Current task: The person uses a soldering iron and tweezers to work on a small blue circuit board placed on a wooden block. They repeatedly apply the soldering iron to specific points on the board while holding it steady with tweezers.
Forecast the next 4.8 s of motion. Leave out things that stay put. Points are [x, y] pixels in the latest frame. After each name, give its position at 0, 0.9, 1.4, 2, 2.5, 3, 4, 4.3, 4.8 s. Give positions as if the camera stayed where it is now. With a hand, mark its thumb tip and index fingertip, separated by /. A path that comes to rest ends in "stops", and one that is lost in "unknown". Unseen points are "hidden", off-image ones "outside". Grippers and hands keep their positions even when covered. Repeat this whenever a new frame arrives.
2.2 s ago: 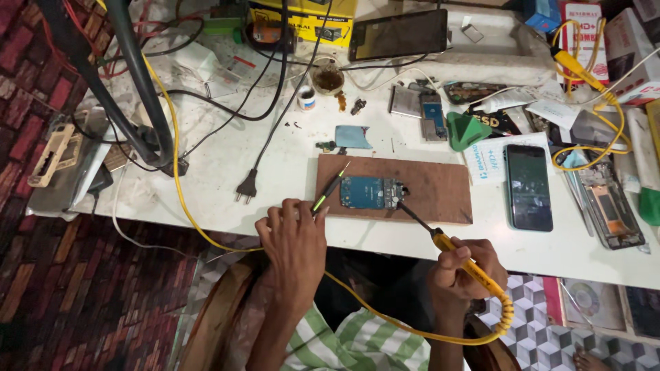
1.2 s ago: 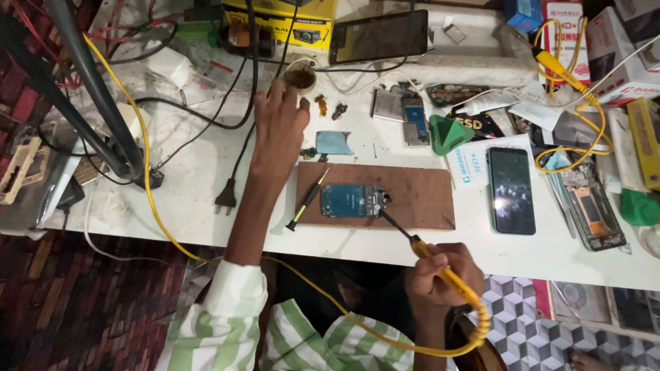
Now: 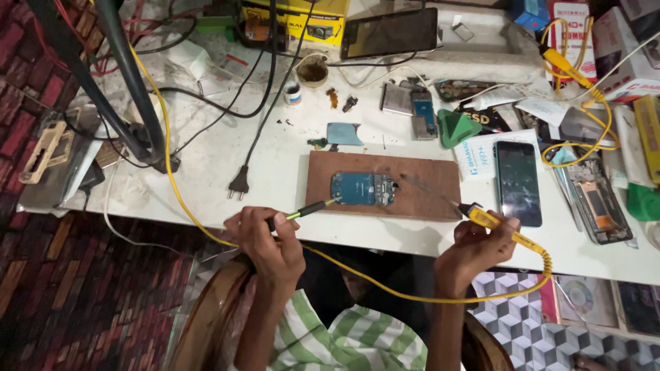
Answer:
yellow soldering iron: [485, 220] [477, 224] [475, 228] [476, 221] [466, 221] [457, 206] [491, 172] [420, 114] [394, 101]
black and green screwdriver: [302, 212] [315, 163] [336, 161] [323, 164] [321, 169] [318, 171] [320, 167] [320, 162] [321, 158]
left hand: [287, 215]/[284, 216] [317, 145]/[306, 155] [337, 150]/[322, 156] [332, 157]/[321, 157] [331, 162]/[321, 158] [329, 162]/[318, 159] [328, 161]/[320, 159] [327, 158]/[319, 154] [328, 154]/[321, 153]
right hand: [519, 222]/[490, 218] [507, 224]/[484, 223] [503, 228]/[482, 227] [504, 223]/[481, 221] [493, 218]/[472, 223] [466, 201]/[452, 202] [502, 174]/[499, 172] [419, 117]/[420, 105] [389, 106]/[390, 94]

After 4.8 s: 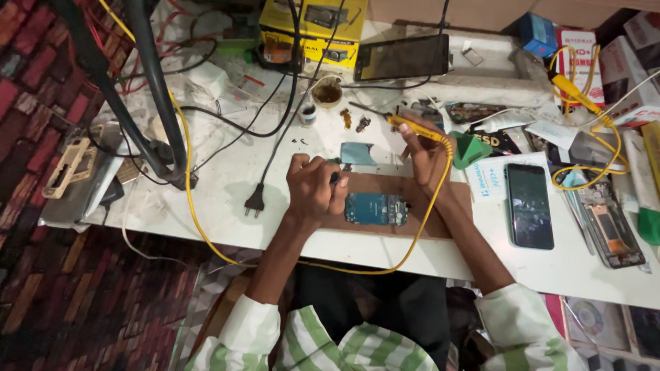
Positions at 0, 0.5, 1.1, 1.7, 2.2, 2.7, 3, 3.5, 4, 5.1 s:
yellow soldering iron: [407, 125] [401, 127] [409, 122] [410, 127] [411, 123] [431, 125] [492, 202] [492, 255] [485, 259] [485, 228]
right hand: [402, 130]/[404, 117] [396, 130]/[395, 119] [409, 123]/[406, 116] [413, 122]/[407, 122] [414, 121]/[408, 114] [437, 121]/[428, 125] [512, 197]/[497, 203] [511, 255]/[492, 259] [506, 256]/[491, 265] [494, 217]/[490, 230]

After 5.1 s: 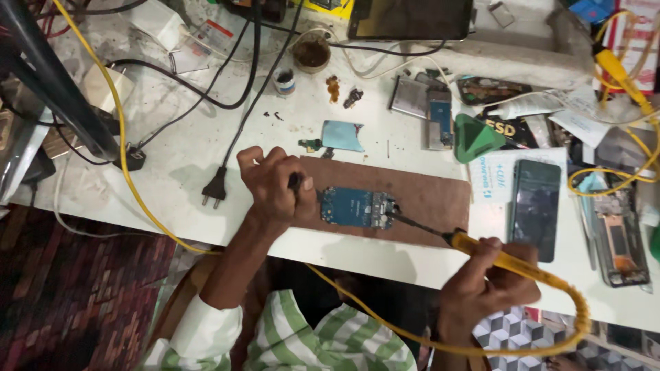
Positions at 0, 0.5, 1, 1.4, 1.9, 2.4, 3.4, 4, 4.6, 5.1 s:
yellow soldering iron: [481, 250] [477, 266] [476, 268] [475, 267] [489, 278] [482, 276] [481, 279] [466, 269] [472, 271] [471, 269]
black and green screwdriver: [296, 182] [292, 186] [294, 187] [298, 192] [299, 191] [299, 190] [299, 205] [300, 197] [300, 193] [297, 190]
left hand: [309, 174]/[298, 172] [303, 177]/[294, 175] [305, 177]/[296, 179] [309, 181]/[299, 183] [310, 181]/[299, 183] [311, 180]/[299, 180] [310, 193]/[301, 187] [311, 183]/[300, 181] [310, 178]/[299, 177] [308, 178]/[299, 175]
right hand: [494, 240]/[486, 251] [490, 261]/[482, 260] [493, 267]/[482, 263] [491, 264]/[481, 262] [513, 281]/[499, 273] [501, 272]/[489, 272] [509, 285]/[494, 280] [489, 271]/[478, 269] stops

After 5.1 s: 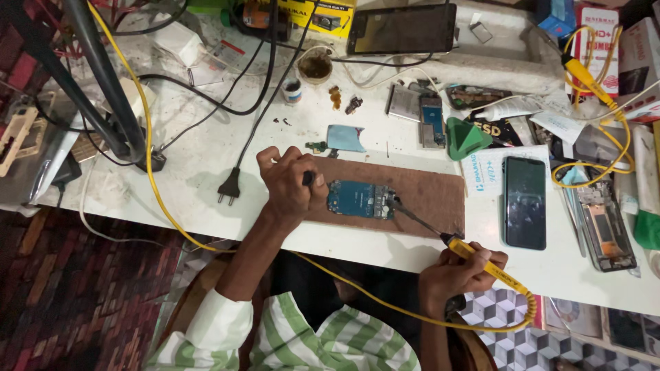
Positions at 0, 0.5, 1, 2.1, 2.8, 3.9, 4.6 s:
yellow soldering iron: [469, 254] [470, 254] [470, 254] [458, 269] [487, 273] [468, 265] [471, 260]
left hand: [319, 168]/[311, 165] [322, 168]/[313, 166] [322, 171]/[314, 167] [321, 168]/[313, 163] [324, 181]/[313, 185] [324, 176]/[310, 184] [324, 172]/[318, 167]
right hand: [488, 251]/[477, 253] [489, 250]/[479, 253] [491, 252]/[478, 255] [473, 265]/[466, 273] [507, 277]/[496, 274] [496, 262]/[485, 265] [491, 256]/[481, 257]

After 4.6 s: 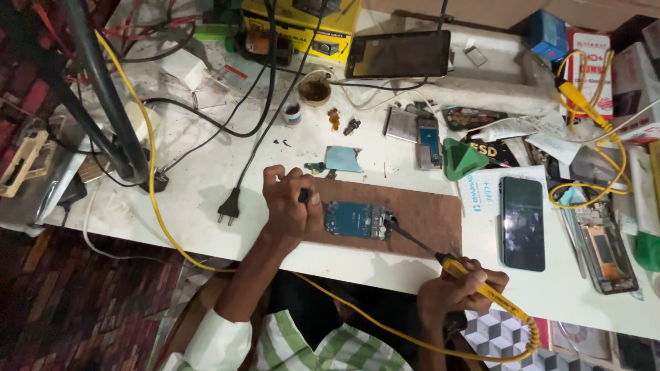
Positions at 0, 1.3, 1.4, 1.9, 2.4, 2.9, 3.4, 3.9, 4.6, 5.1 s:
right hand: [485, 272]/[476, 273] [485, 275]/[476, 275] [487, 275]/[478, 276] [489, 273]/[480, 275] [498, 276]/[485, 278] [485, 270]/[475, 273] [483, 270]/[475, 272] [490, 270]/[478, 271] [485, 265]/[476, 268] [486, 266]/[474, 268]

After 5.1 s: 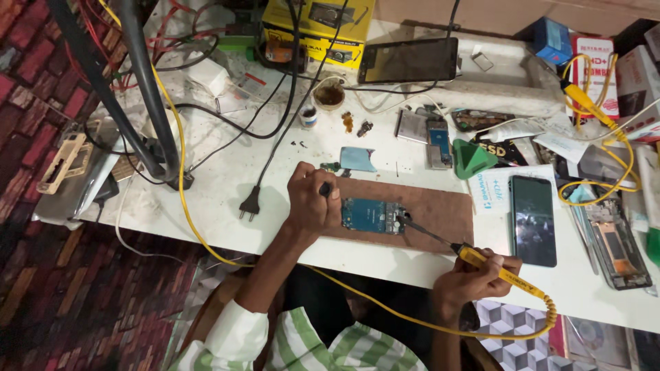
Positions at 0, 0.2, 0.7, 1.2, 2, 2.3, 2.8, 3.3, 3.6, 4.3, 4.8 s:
yellow soldering iron: [482, 263] [483, 265] [483, 262] [480, 263] [471, 275] [462, 262] [491, 195] [422, 137] [410, 136] [403, 140] [402, 139]
right hand: [501, 255]/[489, 258] [501, 256]/[491, 259] [505, 257]/[493, 259] [499, 257]/[491, 261] [488, 266]/[478, 273] [469, 254]/[463, 261] [497, 194]/[501, 195] [419, 136]/[420, 134] [406, 141]/[404, 133] [399, 146]/[397, 135] [398, 144]/[396, 135]

